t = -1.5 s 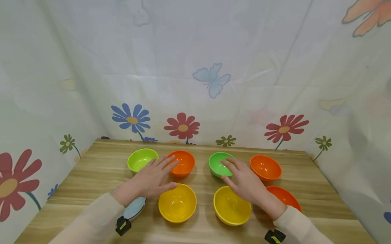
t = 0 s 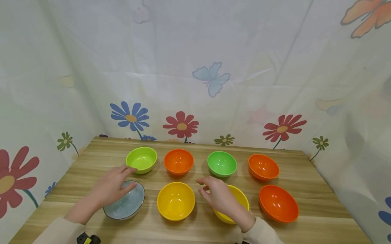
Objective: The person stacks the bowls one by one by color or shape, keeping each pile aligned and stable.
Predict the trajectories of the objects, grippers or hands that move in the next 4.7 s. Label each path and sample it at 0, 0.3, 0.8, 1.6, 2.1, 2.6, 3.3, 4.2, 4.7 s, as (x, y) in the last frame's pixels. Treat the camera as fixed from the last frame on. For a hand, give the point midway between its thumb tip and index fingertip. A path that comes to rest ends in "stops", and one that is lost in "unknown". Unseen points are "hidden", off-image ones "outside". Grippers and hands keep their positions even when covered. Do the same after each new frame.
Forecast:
light blue ceramic bowl: (125, 202) (125, 202) (125, 202) (125, 202) (124, 200) (125, 199) (125, 200) (128, 197) (134, 190)
left hand: (143, 176) (137, 176) (134, 177) (129, 182) (128, 183) (128, 183) (127, 184) (131, 180) (138, 173)
right hand: (201, 183) (199, 183) (195, 186) (195, 187) stops

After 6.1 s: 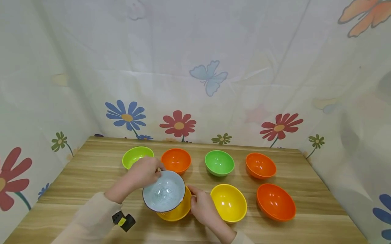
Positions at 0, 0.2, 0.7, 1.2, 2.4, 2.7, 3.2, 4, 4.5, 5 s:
light blue ceramic bowl: (164, 192) (167, 194) (170, 198) (171, 198) stops
left hand: (167, 172) (171, 175) (174, 178) (174, 179) stops

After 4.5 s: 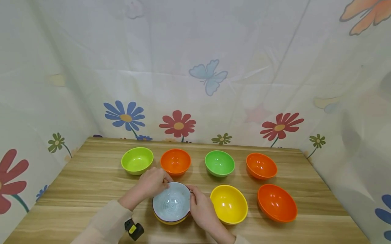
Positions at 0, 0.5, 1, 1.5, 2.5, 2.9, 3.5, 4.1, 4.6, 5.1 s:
left hand: (175, 183) (175, 183) (172, 179) (163, 180) (160, 185) (162, 188) stops

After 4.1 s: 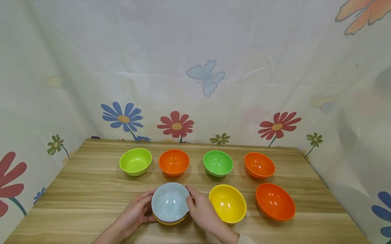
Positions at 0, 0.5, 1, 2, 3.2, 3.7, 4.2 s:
right hand: (190, 189) (189, 188) (191, 195) (218, 186) (236, 188) (237, 190) (238, 191)

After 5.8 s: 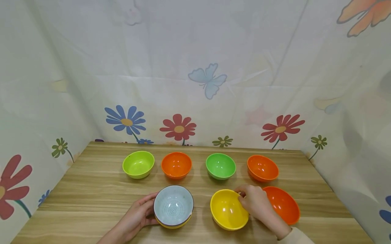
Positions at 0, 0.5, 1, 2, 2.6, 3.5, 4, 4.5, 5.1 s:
yellow plastic bowl: (230, 209) (227, 206) (223, 199) (206, 189) (185, 189) (175, 200) (174, 202) stops
right hand: (238, 192) (236, 188) (231, 181) (215, 170) (196, 169) (186, 179) (185, 181) stops

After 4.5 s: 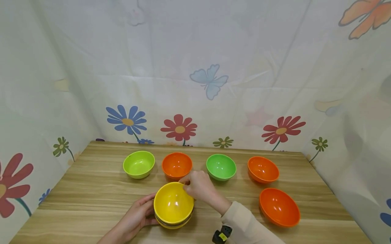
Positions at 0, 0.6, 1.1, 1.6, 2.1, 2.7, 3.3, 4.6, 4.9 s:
right hand: (186, 182) (185, 183) (185, 183) (183, 184) (183, 184) (196, 186) (220, 191) (275, 191) (280, 192)

